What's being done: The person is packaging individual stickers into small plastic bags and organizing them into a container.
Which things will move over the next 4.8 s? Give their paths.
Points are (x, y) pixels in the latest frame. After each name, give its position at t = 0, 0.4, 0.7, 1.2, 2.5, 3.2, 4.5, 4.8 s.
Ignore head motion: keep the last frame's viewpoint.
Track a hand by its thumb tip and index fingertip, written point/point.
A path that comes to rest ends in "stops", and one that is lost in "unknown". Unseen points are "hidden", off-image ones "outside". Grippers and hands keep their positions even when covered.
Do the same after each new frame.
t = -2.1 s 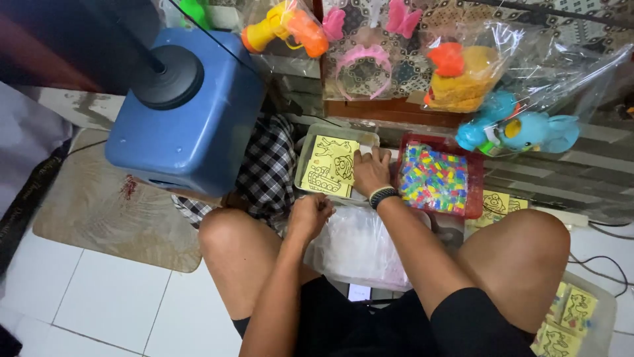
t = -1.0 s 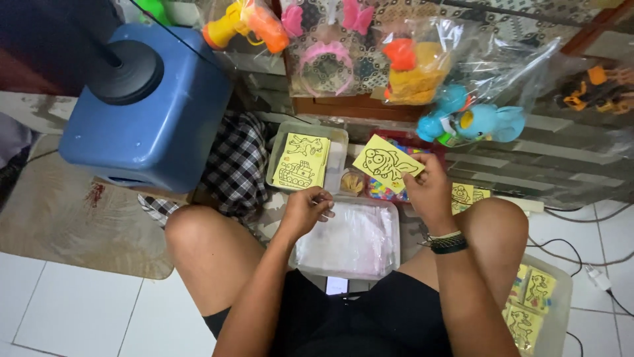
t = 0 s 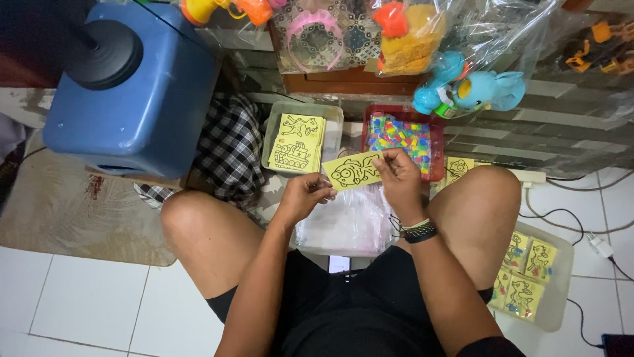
yellow fish picture card: (354, 171) (363, 154) (369, 163) (342, 182) (357, 190) (343, 189) (333, 182) (330, 183)
small clear plastic bag: (332, 193) (339, 176) (349, 184) (340, 186) (357, 190) (343, 184) (333, 180) (330, 181)
left hand: (332, 194)/(331, 187) (344, 179)/(339, 175) (348, 179)/(347, 171) (337, 192)/(335, 183) (355, 189)/(354, 183) (340, 183)/(341, 174) (325, 172)/(327, 164) (324, 174)/(325, 165)
right hand: (375, 159)/(377, 158) (384, 143)/(384, 140) (389, 149)/(390, 144) (349, 166)/(347, 157) (366, 172)/(363, 166) (351, 178)/(352, 168) (385, 174)/(389, 169) (399, 150)/(399, 145)

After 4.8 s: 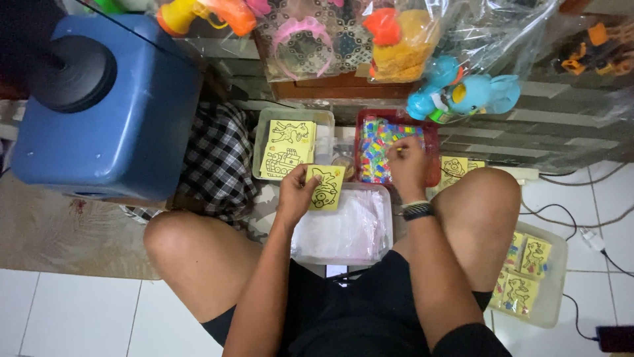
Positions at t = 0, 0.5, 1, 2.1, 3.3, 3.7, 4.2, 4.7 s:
yellow fish picture card: (324, 187) (336, 191) (338, 193) (335, 202) (316, 182) (321, 188) (334, 196) (335, 199)
small clear plastic bag: (324, 185) (336, 189) (338, 191) (335, 199) (316, 180) (321, 186) (334, 194) (335, 197)
small multicolored packet: (396, 152) (364, 159) (361, 171) (336, 198) (315, 183) (319, 185) (334, 193) (335, 196)
small wooden stick: hidden hidden hidden hidden hidden (363, 154) (349, 169) (339, 177)
left hand: (317, 179)/(318, 169) (329, 187)/(333, 179) (333, 191)/(337, 179) (332, 188)/(335, 175) (306, 168)/(304, 158) (314, 173)/(313, 164) (333, 186)/(336, 175) (333, 186)/(335, 172)
right hand: (393, 151)/(393, 146) (369, 161)/(368, 157) (354, 171)/(352, 166) (341, 182)/(340, 179) (345, 178)/(341, 178) (374, 149)/(374, 151) (357, 160)/(357, 161) (339, 176)/(342, 171)

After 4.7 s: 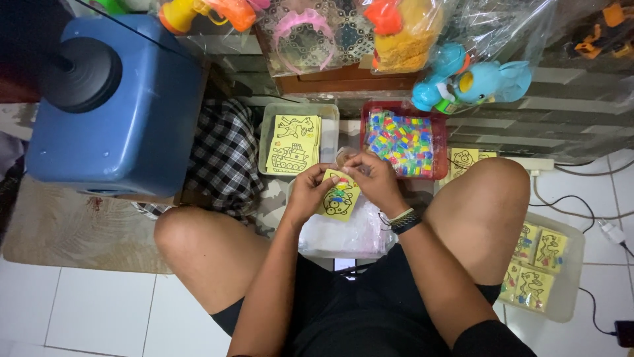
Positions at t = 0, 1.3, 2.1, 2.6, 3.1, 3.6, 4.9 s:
yellow fish picture card: (339, 195) (341, 187) (333, 182) (332, 189) (342, 178) (556, 172) (489, 274)
small clear plastic bag: (339, 193) (342, 181) (333, 182) (332, 189) (342, 178) (558, 173) (489, 274)
small multicolored packet: (339, 191) (342, 195) (335, 189) (335, 197) (348, 187) (545, 188) (498, 289)
left hand: (336, 182)/(338, 168) (333, 175)/(335, 155) (324, 171)/(323, 160) (323, 168)/(322, 164) (313, 162)/(319, 167) (312, 187)/(315, 182) (316, 218)/(322, 198)
right hand: (342, 171)/(345, 167) (360, 153)/(358, 145) (351, 170)/(348, 159) (345, 175)/(345, 169) (355, 166)/(356, 160) (588, 178)/(592, 173) (474, 273)/(473, 272)

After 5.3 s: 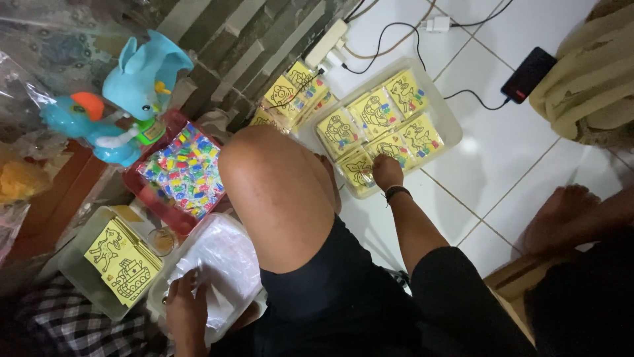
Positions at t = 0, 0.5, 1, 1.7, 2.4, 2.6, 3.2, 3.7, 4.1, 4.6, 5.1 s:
yellow fish picture card: (389, 150) (388, 147) (374, 167) (331, 227) hidden hidden hidden hidden hidden hidden hidden
small clear plastic bag: (389, 150) (388, 147) (374, 167) (331, 227) hidden hidden hidden hidden hidden hidden hidden
small clear plastic bag: hidden hidden hidden (181, 286) (163, 273) (159, 284) (173, 274) (194, 285) (197, 286) (172, 287) (180, 281)
yellow tank picture card: (132, 278) (132, 278) (132, 278) (132, 278) (132, 278) (132, 278) (132, 278) (131, 279) (125, 280) (126, 221) (112, 274)
left hand: (206, 286)/(195, 271) (201, 284)/(199, 279) (198, 289)/(202, 286) (167, 301)/(170, 295) (170, 285)/(167, 275) (162, 290)/(155, 282) (185, 281)/(182, 273) (192, 292)/(195, 286) (193, 293)/(194, 287) (161, 288)/(157, 280) (174, 286)/(171, 278)
right hand: (378, 166)/(376, 168) (382, 162)/(377, 161) (371, 135)/(369, 127) (195, 276)/(188, 272) (153, 261)/(137, 248) (150, 284)/(136, 274) (156, 265)/(143, 262) (146, 270)/(125, 250) (133, 263)/(123, 261) (149, 199)/(133, 182) (116, 238)/(114, 238)

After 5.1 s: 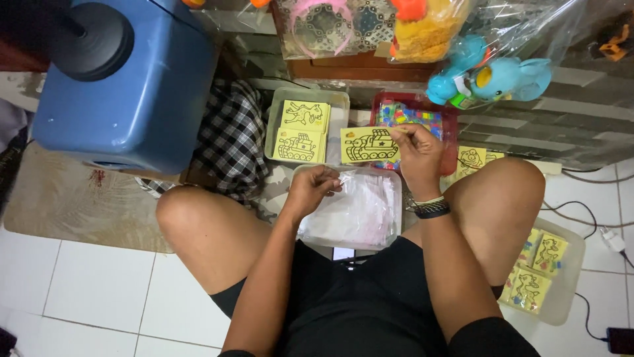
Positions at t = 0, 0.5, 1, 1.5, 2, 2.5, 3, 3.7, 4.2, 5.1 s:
yellow tank picture card: (371, 145) (367, 156) (366, 152) (360, 162) (349, 154) (345, 164) (347, 172) (366, 144) stops
left hand: (337, 184)/(338, 177) (336, 187)/(338, 177) (338, 186)/(343, 176) (342, 183)/(344, 171) (334, 172)/(332, 164) (335, 173)/(321, 138) (338, 173)/(339, 173) (337, 178)/(325, 140) (339, 179)/(318, 135) (338, 178)/(323, 142)
right hand: (392, 131)/(392, 129) (384, 135)/(381, 138) (389, 130)/(383, 136) (377, 137)/(374, 142) (358, 150)/(363, 118) (355, 151)/(357, 139) (354, 153)/(356, 144) (385, 136)/(387, 134) stops

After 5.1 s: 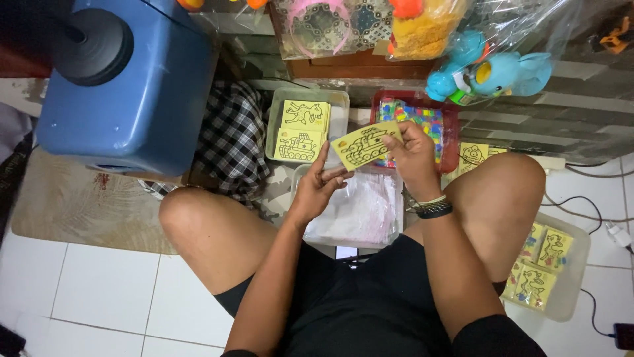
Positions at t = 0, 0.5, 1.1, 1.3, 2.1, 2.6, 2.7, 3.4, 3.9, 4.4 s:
yellow tank picture card: (367, 145) (377, 136) (363, 153) (363, 160) (350, 172) (339, 186) (337, 188) (337, 191) (339, 178) (336, 177)
left hand: (339, 179)/(325, 143) (335, 172)/(338, 161) (341, 177)/(341, 167) (341, 179)/(342, 168) (341, 178)/(344, 169) (336, 174)/(338, 171) (335, 173)/(338, 166) (335, 173)/(337, 163) (330, 174)/(324, 179) (328, 173)/(327, 172)
right hand: (383, 136)/(387, 132) (398, 129)/(402, 127) (378, 142)/(380, 139) (374, 149)/(373, 146) (357, 161)/(358, 149) (342, 176)/(343, 165) (342, 178)/(344, 167) (344, 174)/(345, 169) (412, 149)/(421, 138) (423, 139)/(418, 142)

